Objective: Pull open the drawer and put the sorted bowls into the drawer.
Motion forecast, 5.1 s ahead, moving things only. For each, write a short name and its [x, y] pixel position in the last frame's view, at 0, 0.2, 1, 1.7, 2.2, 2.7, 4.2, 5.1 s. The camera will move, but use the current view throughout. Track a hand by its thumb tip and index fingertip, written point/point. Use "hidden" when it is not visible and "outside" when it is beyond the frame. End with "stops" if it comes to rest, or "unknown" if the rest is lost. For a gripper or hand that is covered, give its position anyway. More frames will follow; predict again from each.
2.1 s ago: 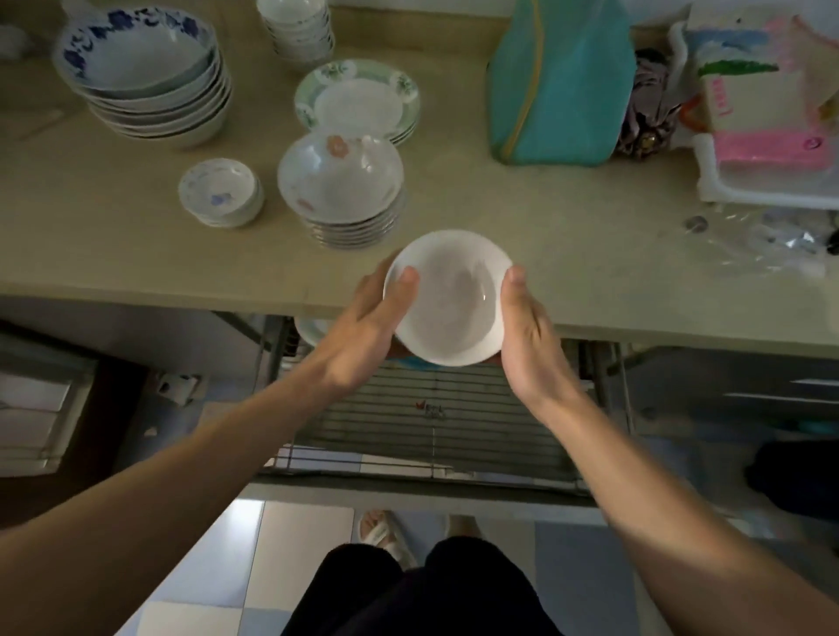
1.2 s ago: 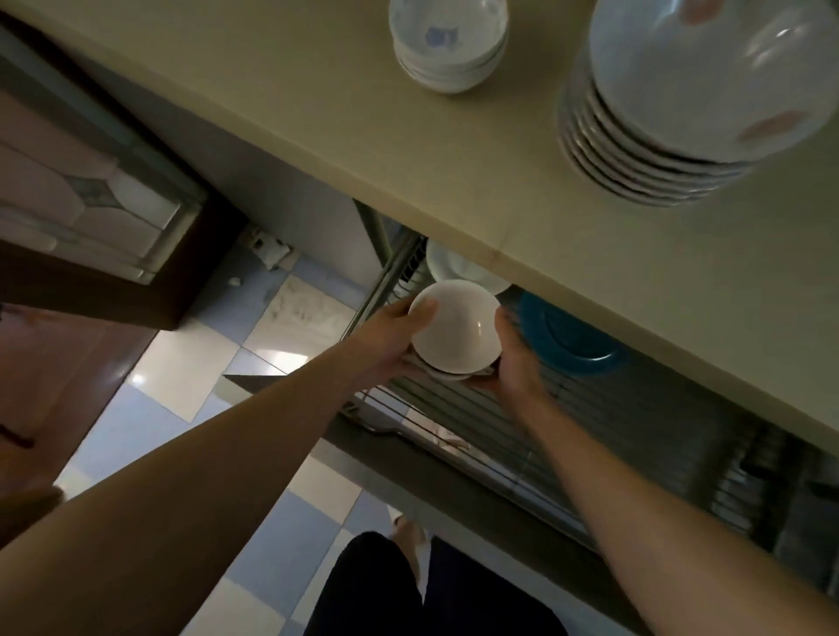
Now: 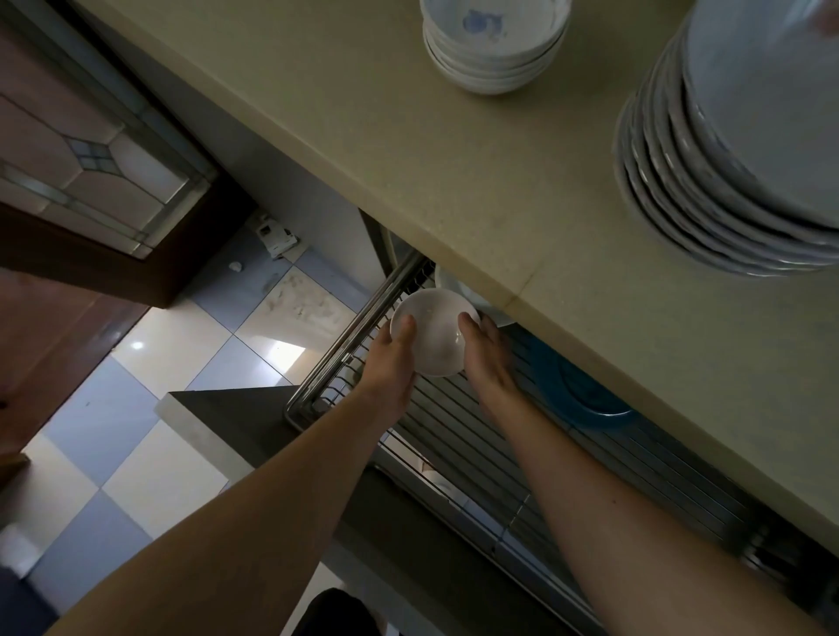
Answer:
stack of plain white bowls: [435, 333] [435, 337] [398, 415] [381, 403] [375, 407] [382, 409] stops
stack of orange-flowered bowls: [747, 131] [747, 131] [747, 131] [747, 131] [747, 131] [747, 131] outside outside
left hand: [411, 317]/[413, 315] [410, 322]/[411, 318] [373, 357]/[383, 371] [372, 357]/[378, 372] [373, 352]/[376, 365] [376, 325]/[380, 347] outside/[768, 35] [655, 563]/[624, 565]
right hand: [461, 316]/[471, 308] [461, 318]/[465, 309] [442, 418]/[439, 404] [415, 422]/[411, 415] [411, 430]/[404, 416] [457, 423]/[459, 402] outside outside

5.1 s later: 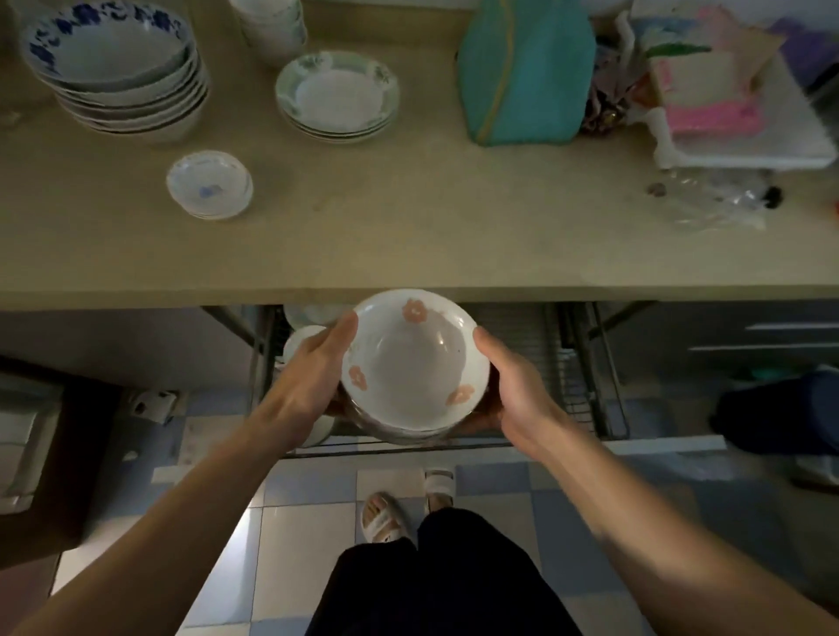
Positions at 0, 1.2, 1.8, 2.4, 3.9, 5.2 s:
stack of orange-flowered bowls: [414, 363] [532, 371] [528, 387] [535, 386] [551, 386] [551, 386]
left hand: [348, 309]/[371, 331] [513, 345]/[530, 353] [506, 370]/[511, 375] [523, 399]/[506, 384] [333, 302]/[340, 315] [202, 211]/[204, 200]
right hand: [475, 331]/[446, 350] [569, 341]/[558, 350] [558, 346]/[552, 362] [547, 349]/[535, 351] [445, 285]/[440, 294] [346, 115]/[349, 122]

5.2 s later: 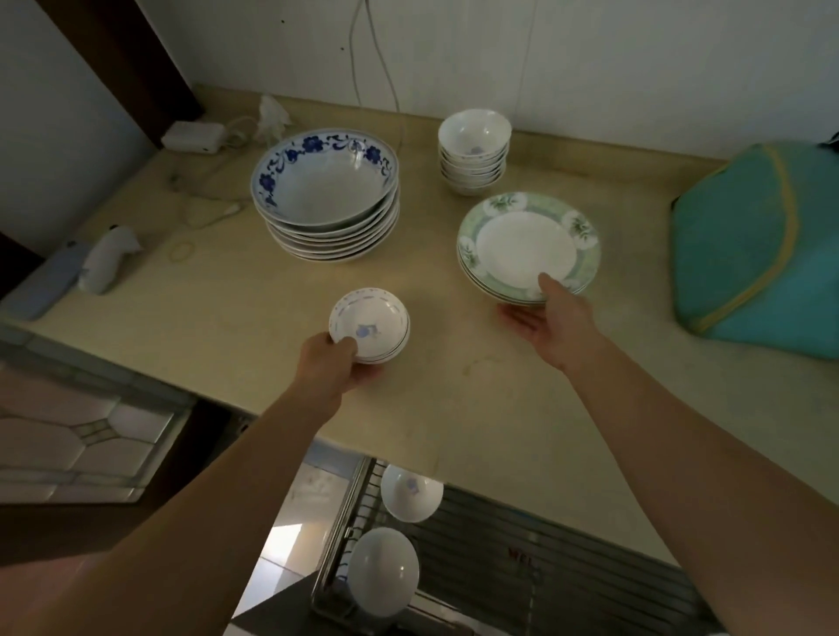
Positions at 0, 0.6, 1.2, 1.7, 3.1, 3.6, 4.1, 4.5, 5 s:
stack of small white saucers with blue motif: [368, 325] [361, 326] [404, 381] [439, 469] [470, 507] [473, 511] stops
stack of green-rimmed plates: [527, 248] [528, 253] [579, 393] [617, 461] [612, 459] [618, 461] [633, 468] [624, 455] [628, 472]
left hand: [353, 353]/[358, 336] [346, 354]/[349, 337] [379, 415]/[387, 389] [402, 497]/[414, 462] [482, 521]/[463, 508] [476, 540]/[462, 531] [538, 507]/[549, 503] [551, 395]/[535, 385] [537, 413]/[534, 417]
right hand: [531, 278]/[530, 282] [528, 296]/[537, 278] [585, 442]/[593, 419] [625, 512]/[632, 484] [635, 511]/[620, 492] [634, 509]/[624, 491] [645, 508]/[632, 491] [711, 475]/[695, 468] [717, 484]/[688, 477]

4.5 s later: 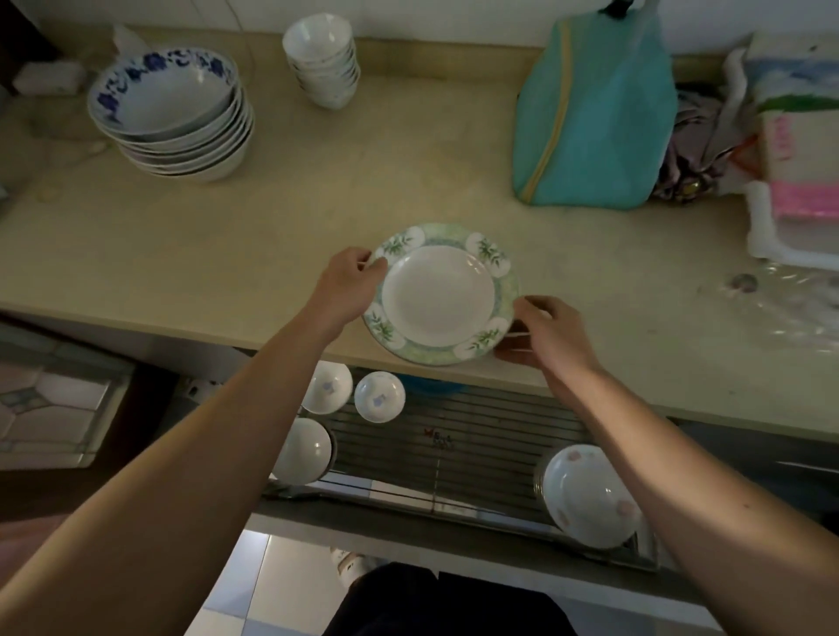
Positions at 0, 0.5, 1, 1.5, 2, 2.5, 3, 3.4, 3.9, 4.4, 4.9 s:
stack of green-rimmed plates: [439, 294] [438, 302] [387, 421] [457, 474] [465, 440] [442, 453] [448, 461] [461, 456] [466, 468] [469, 470] [478, 460]
left hand: [381, 257]/[378, 256] [373, 274]/[377, 282] [291, 394]/[300, 394] [375, 474]/[378, 477] [419, 436]/[420, 429] [404, 429]/[405, 419] [410, 436]/[409, 425] [419, 439]/[423, 427] [421, 461]/[423, 445] [423, 469]/[427, 459] [337, 387]/[345, 393]
right hand: [513, 302]/[510, 303] [512, 304]/[499, 308] [469, 462]/[456, 458] [534, 493]/[535, 519] [525, 440]/[523, 441] [481, 474]/[489, 462] [485, 480]/[493, 478] [497, 484]/[509, 472] [498, 488]/[505, 480] [486, 477]/[500, 475] [434, 423]/[431, 428]

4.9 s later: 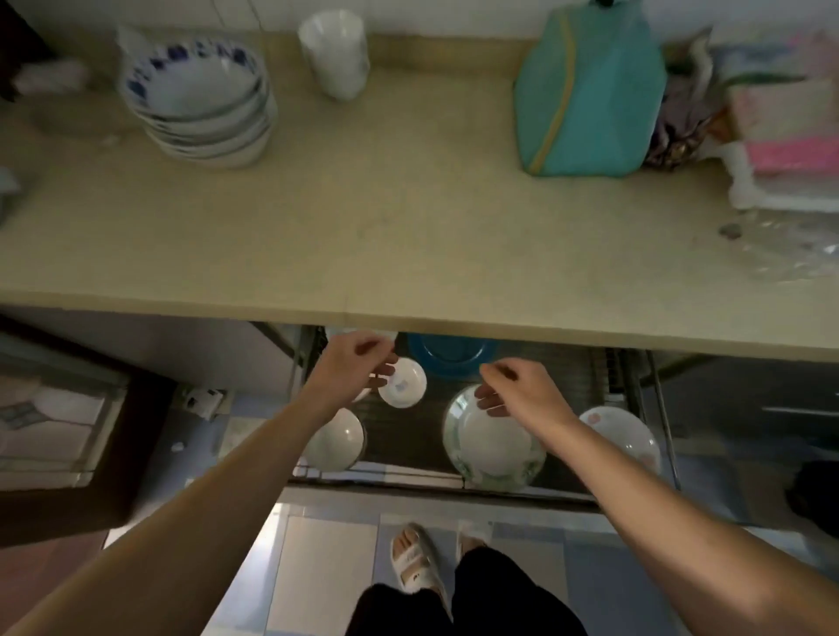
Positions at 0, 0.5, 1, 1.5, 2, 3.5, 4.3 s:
stack of large bowls with blue floral rim: [198, 94] [198, 94] [198, 94] [204, 95] [209, 98] [320, 189] [320, 207]
left hand: [387, 341]/[395, 347] [223, 178]/[245, 188] [122, 99]/[124, 127] [145, 95]/[162, 103] [160, 121]/[169, 126] [249, 119]/[280, 176] [249, 121]/[291, 175]
right hand: [482, 366]/[477, 373] [403, 177]/[393, 196] [267, 108]/[276, 125] [224, 86]/[260, 115] [242, 120]/[246, 123] [371, 151]/[359, 183] [387, 155]/[357, 185]

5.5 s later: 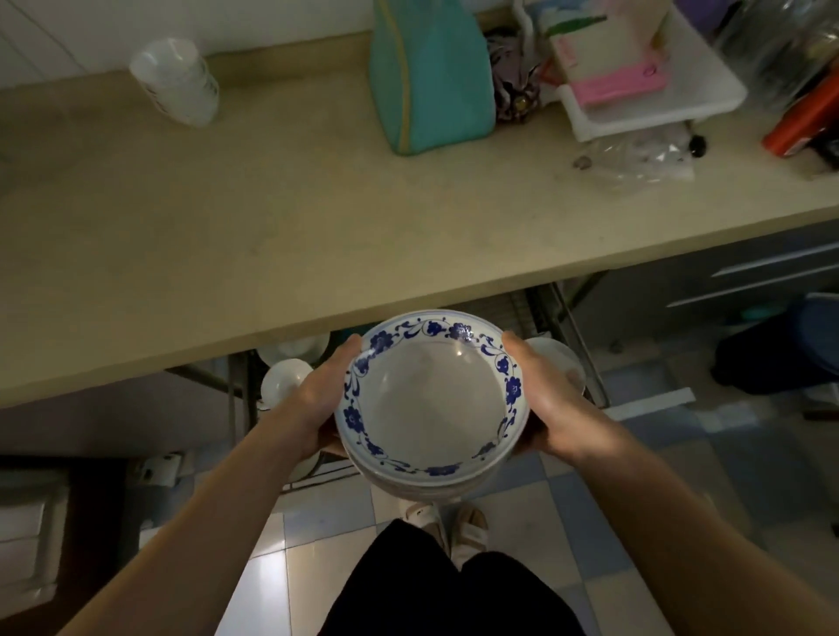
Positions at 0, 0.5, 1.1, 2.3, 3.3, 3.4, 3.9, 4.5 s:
stack of large bowls with blue floral rim: [433, 400] [450, 385] [460, 362] [463, 326] [477, 306] [476, 306] [478, 306] [493, 296]
left hand: [352, 336]/[386, 373] [401, 348]/[410, 392] [401, 336]/[422, 367] [431, 331]/[424, 333] [449, 317]/[439, 314] [449, 315]/[439, 314] [453, 324]/[444, 318] [465, 316]/[453, 306]
right hand: [502, 334]/[477, 379] [491, 333]/[488, 372] [486, 310]/[485, 346] [495, 297]/[486, 307] [512, 294]/[503, 298] [512, 293]/[503, 297] [513, 315]/[506, 312] [517, 317]/[516, 310]

